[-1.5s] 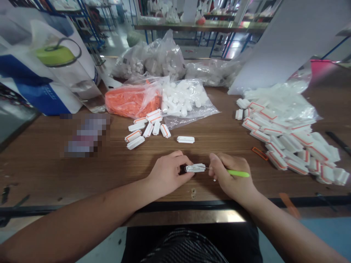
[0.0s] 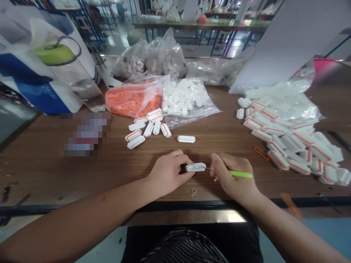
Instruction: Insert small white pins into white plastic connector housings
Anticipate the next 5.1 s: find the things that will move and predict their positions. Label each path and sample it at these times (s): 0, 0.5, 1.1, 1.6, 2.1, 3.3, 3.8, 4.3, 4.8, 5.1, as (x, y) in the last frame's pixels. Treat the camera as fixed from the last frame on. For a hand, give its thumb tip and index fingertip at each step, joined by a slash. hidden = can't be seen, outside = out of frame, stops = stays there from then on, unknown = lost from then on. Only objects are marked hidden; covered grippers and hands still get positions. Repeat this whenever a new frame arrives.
green-handled pick tool: (234, 173) (234, 173) (241, 170) (234, 170) stops
right hand: (212, 156)/(213, 176) (213, 155)/(214, 176) (218, 152)/(217, 172) (214, 153)/(215, 174) (214, 154)/(215, 174) (216, 153)/(215, 174) (214, 154)/(215, 175) (213, 155)/(215, 176) (217, 153)/(216, 173) (216, 153)/(217, 174)

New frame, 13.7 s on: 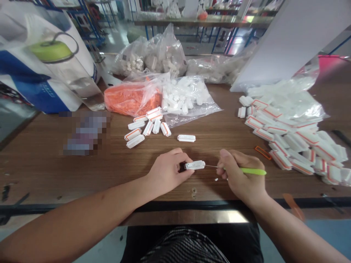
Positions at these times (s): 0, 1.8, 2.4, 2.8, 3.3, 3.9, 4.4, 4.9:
white plastic connector housing: (195, 165) (195, 165) (180, 141) (179, 142) (179, 144) (180, 147) (186, 152) (190, 155)
green-handled pick tool: (243, 170) hidden (223, 138) stops
orange plastic rectangular frame: (263, 153) (263, 153) (263, 153) (263, 153) (263, 153) (261, 149) (206, 157) (198, 159)
left hand: (191, 170)/(193, 167) (195, 169)/(196, 162) (185, 143)/(183, 144) (184, 144)/(182, 135) (184, 146)/(181, 137) (184, 149)/(182, 140) (188, 156)/(187, 142) (194, 163)/(191, 147)

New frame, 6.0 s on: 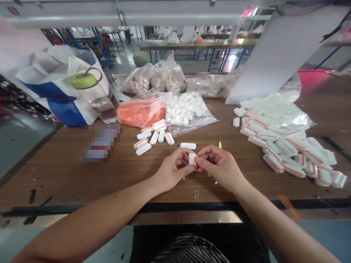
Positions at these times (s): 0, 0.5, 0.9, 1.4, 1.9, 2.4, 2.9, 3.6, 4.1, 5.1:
white plastic connector housing: (192, 159) (193, 161) (192, 159) (191, 159) (188, 155) (187, 155) (187, 154) (190, 154) (192, 155) (192, 158)
orange plastic rectangular frame: (196, 161) (196, 161) (196, 159) (192, 158) (188, 154) (188, 155) (186, 154) (190, 154) (192, 155) (192, 159)
left hand: (196, 167)/(194, 155) (197, 168)/(195, 159) (198, 167)/(193, 158) (192, 157)/(191, 154) (188, 151)/(188, 151) (188, 151)/(187, 150) (188, 151)/(187, 148) (191, 159)/(191, 142) (191, 161)/(195, 146) (191, 163)/(195, 148)
right hand: (196, 160)/(199, 160) (194, 160)/(197, 161) (193, 162)/(196, 160) (193, 161)/(191, 155) (193, 164)/(189, 161) (193, 164)/(193, 166) (195, 166)/(190, 166) (196, 160)/(194, 160) (196, 158)/(193, 160) (198, 160)/(197, 159)

